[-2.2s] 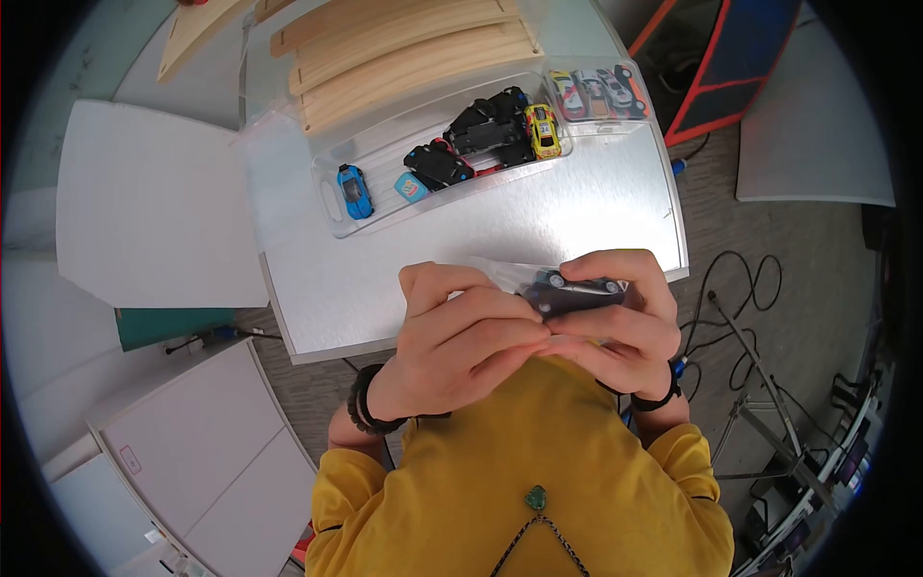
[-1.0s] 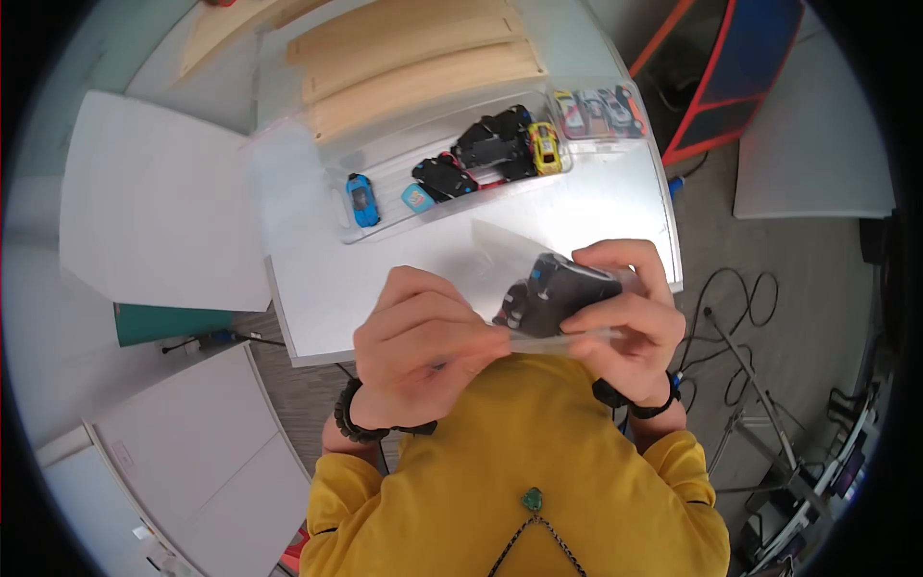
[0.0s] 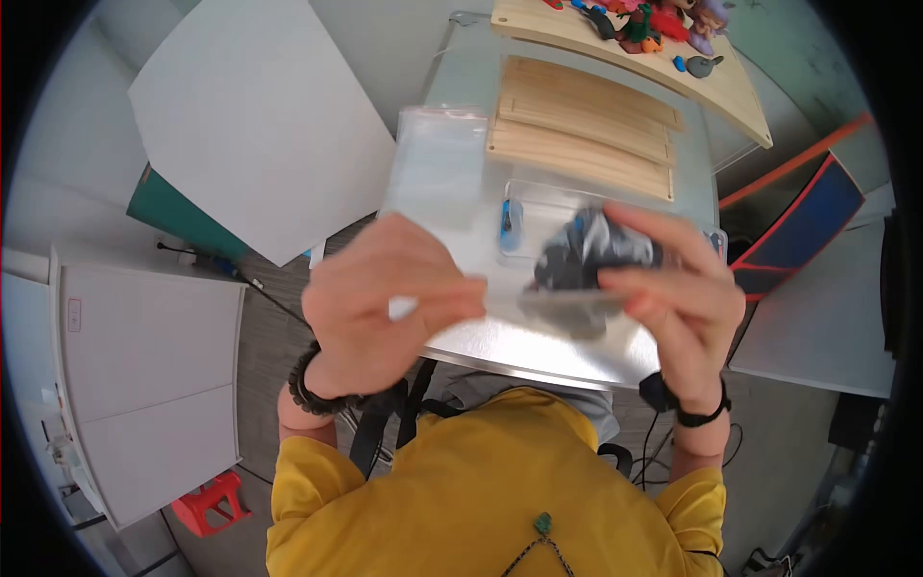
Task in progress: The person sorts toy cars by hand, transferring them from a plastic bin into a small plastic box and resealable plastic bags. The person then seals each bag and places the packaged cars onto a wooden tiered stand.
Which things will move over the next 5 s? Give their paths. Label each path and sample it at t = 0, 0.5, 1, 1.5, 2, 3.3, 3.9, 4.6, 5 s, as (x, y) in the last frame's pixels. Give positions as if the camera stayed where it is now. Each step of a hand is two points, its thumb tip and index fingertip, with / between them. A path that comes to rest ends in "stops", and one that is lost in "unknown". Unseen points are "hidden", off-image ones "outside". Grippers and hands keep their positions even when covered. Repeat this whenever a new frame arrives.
clear zip bag filled with toy cars: (570, 274) (546, 149) (548, 139) stops
clear zip bag with red seal line: hidden hidden hidden hidden (471, 239) (471, 239) (467, 241) (573, 365) (649, 391)
left hand: (485, 312)/(473, 287) (474, 59)/(487, 52) (504, 108)/(505, 89) (545, 223)/(543, 198) (522, 267)/(553, 256) (448, 247)/(459, 218) (446, 202)/(459, 179) (488, 368)/(500, 361) (584, 416)/(595, 407)
right hand: (619, 310)/(607, 270) (634, 101)/(648, 107) (596, 104)/(596, 107) (606, 116)/(606, 110) (687, 223)/(686, 208) (630, 312)/(653, 339) (632, 313)/(653, 341) (572, 430)/(574, 314) (658, 478)/(599, 315)

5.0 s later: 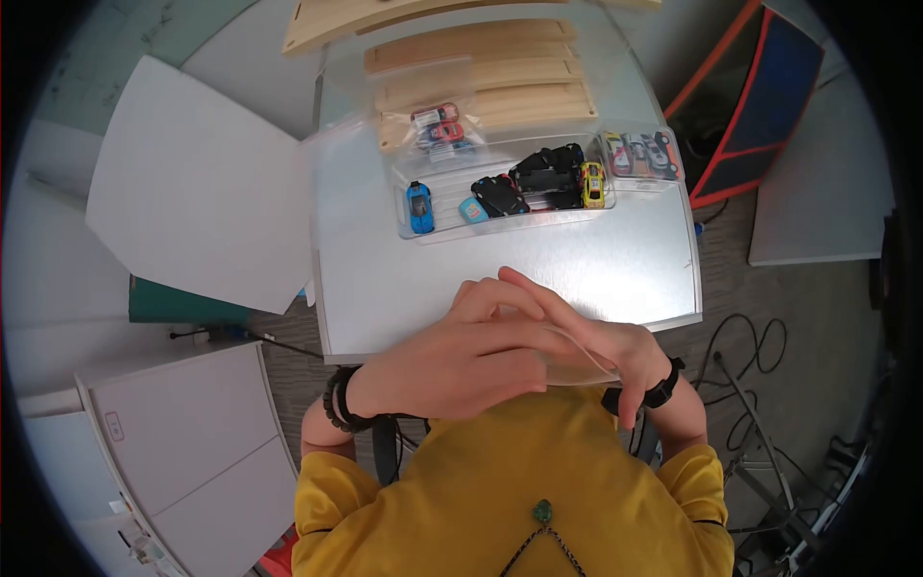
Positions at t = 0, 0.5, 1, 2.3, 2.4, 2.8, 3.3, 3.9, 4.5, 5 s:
clear zip bag with red seal line: (570, 356) (584, 356) (574, 336) (584, 286) (585, 279) (600, 291) (614, 301) (585, 293) (601, 287) (615, 279)
left hand: (529, 391)/(532, 380) (536, 390)/(553, 378) (515, 371)/(516, 373) (530, 362)/(564, 331) (535, 366)/(565, 337) (561, 378)/(588, 349) (583, 383)/(574, 358) (557, 371)/(561, 339) (486, 211)/(510, 195) (491, 198)/(496, 169)
right hand: (638, 446)/(507, 278) (580, 429)/(535, 268) (600, 401)/(572, 261) (663, 261)/(620, 293) (666, 260)/(623, 293) (604, 360)/(651, 236) (576, 381)/(540, 278) (575, 358)/(544, 261) (575, 349)/(560, 250) (572, 332)/(551, 239)

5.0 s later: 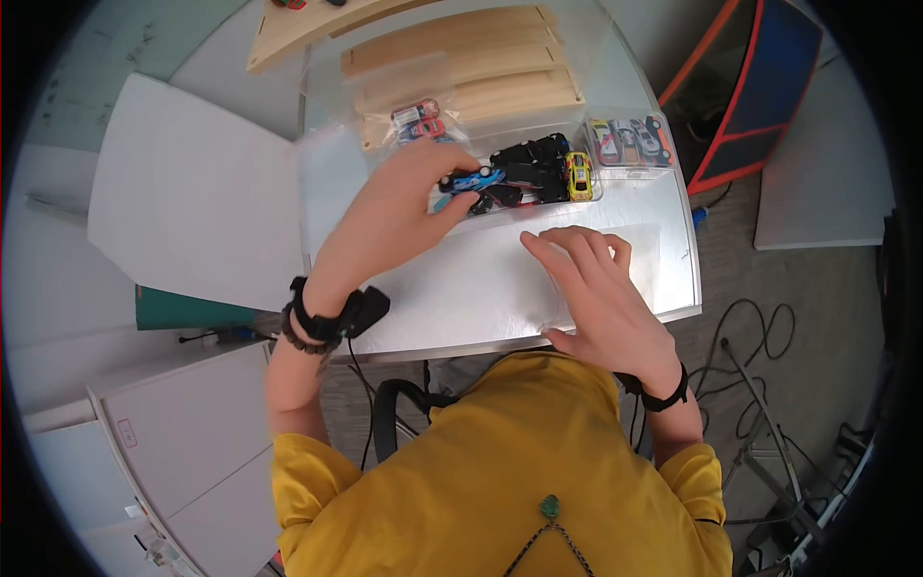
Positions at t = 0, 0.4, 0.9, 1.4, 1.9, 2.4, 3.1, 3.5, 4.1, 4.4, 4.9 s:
clear zip bag with red seal line: (594, 280) (580, 270) (574, 270) (574, 271) (565, 275) (567, 272) (572, 276) (574, 276) (575, 277) (576, 280) (583, 276)
blue patterned toy car: (472, 180) (465, 272) (468, 293) (467, 295) (503, 298) (515, 296) (523, 288) (526, 286) (549, 281) (559, 279) (582, 281)
left hand: (467, 197)/(470, 168) (474, 297)/(454, 254) (482, 314)/(477, 282) (462, 326)/(469, 287) (501, 328)/(502, 289) (513, 312)/(519, 281) (516, 316)/(513, 292) (514, 320)/(512, 304) (516, 324)/(524, 306) (517, 324)/(545, 301) (525, 322)/(555, 294)
right hand: (559, 330)/(529, 238) (543, 320)/(510, 230) (540, 320)/(504, 229) (543, 323)/(506, 232) (540, 327)/(500, 235) (535, 328)/(493, 240) (531, 330)/(499, 239) (530, 329)/(501, 234) (527, 333)/(496, 241) (601, 279)/(611, 217) (648, 239)/(648, 225)

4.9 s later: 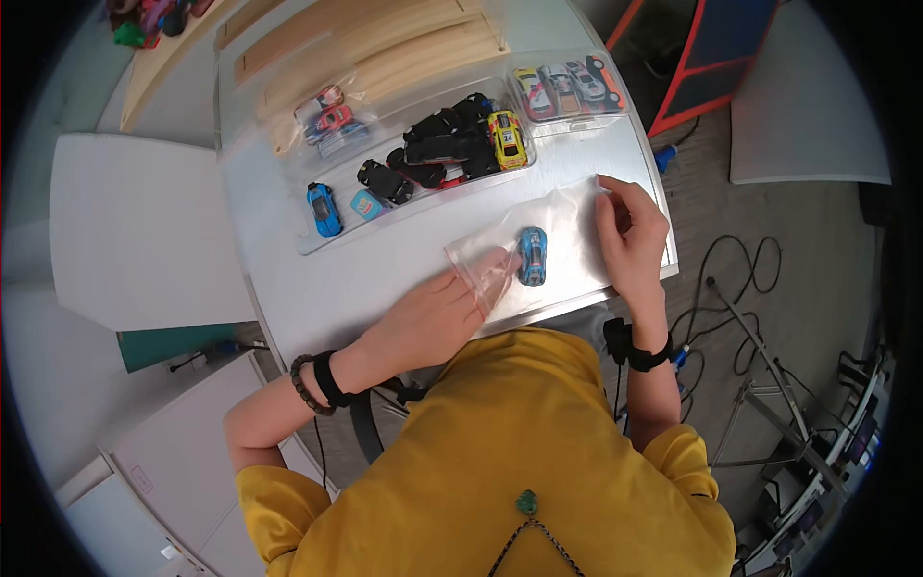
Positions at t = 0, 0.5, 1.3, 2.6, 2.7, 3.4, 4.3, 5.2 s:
blue patterned toy car: (532, 255) (559, 247) (590, 243) (604, 230) (604, 230) (599, 227) (590, 232) (590, 232)
left hand: (473, 310)/(502, 274) (507, 291)/(540, 258) (525, 284)/(578, 257) (533, 283)/(595, 263) (532, 282)/(595, 261) (530, 292)/(565, 265) (363, 264)/(379, 250) (431, 158)/(441, 136)
right hand: (603, 198)/(602, 181) (605, 194)/(604, 175) (618, 207)/(610, 176) (633, 206)/(622, 196) (632, 205)/(621, 195) (579, 239)/(582, 187) (570, 238)/(578, 189) (592, 225)/(596, 179)

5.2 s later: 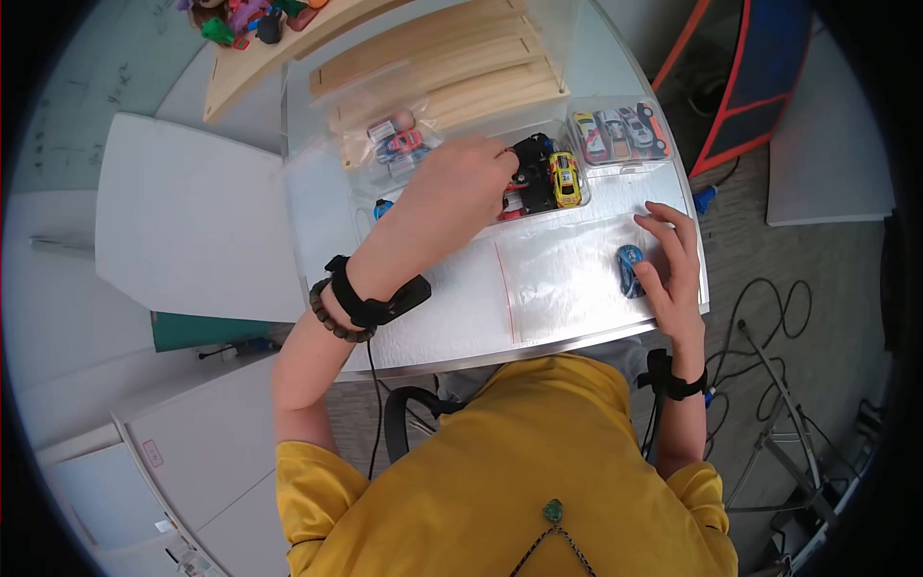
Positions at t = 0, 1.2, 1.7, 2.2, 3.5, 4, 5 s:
red toy car: hidden (481, 241) (471, 281) (483, 285) (547, 288) (576, 298) (618, 284)
left hand: (496, 189)/(507, 170) (455, 251)/(473, 176) (468, 310)/(465, 227) (495, 308)/(470, 258) (528, 318)/(528, 298) (530, 357)/(559, 314) (568, 373)/(609, 296)

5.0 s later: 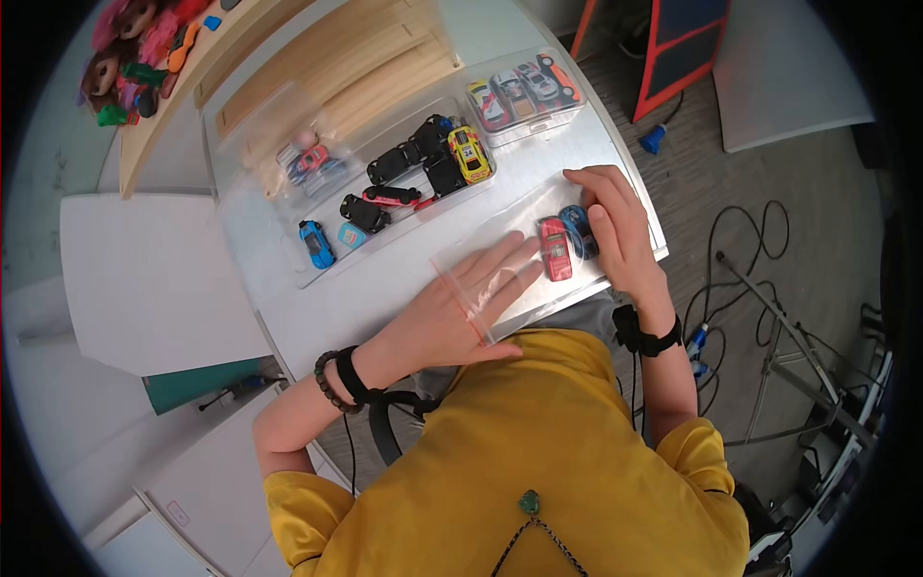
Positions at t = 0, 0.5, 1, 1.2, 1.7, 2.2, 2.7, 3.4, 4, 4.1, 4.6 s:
left hand: (522, 353)/(545, 263) (519, 357)/(552, 276) (516, 358)/(553, 280) (514, 358)/(553, 279) (467, 366)/(478, 290) outside/(492, 551) outside outside/(561, 541) (400, 185)/(393, 159) (409, 183)/(402, 158) (390, 174)/(399, 154)
right hand: (593, 204)/(571, 177) (601, 202)/(577, 180) (619, 189)/(590, 170) (618, 188)/(590, 171) (607, 187)/(583, 171) (606, 185)/(584, 170) (607, 183)/(586, 169) (604, 185)/(583, 170) stops

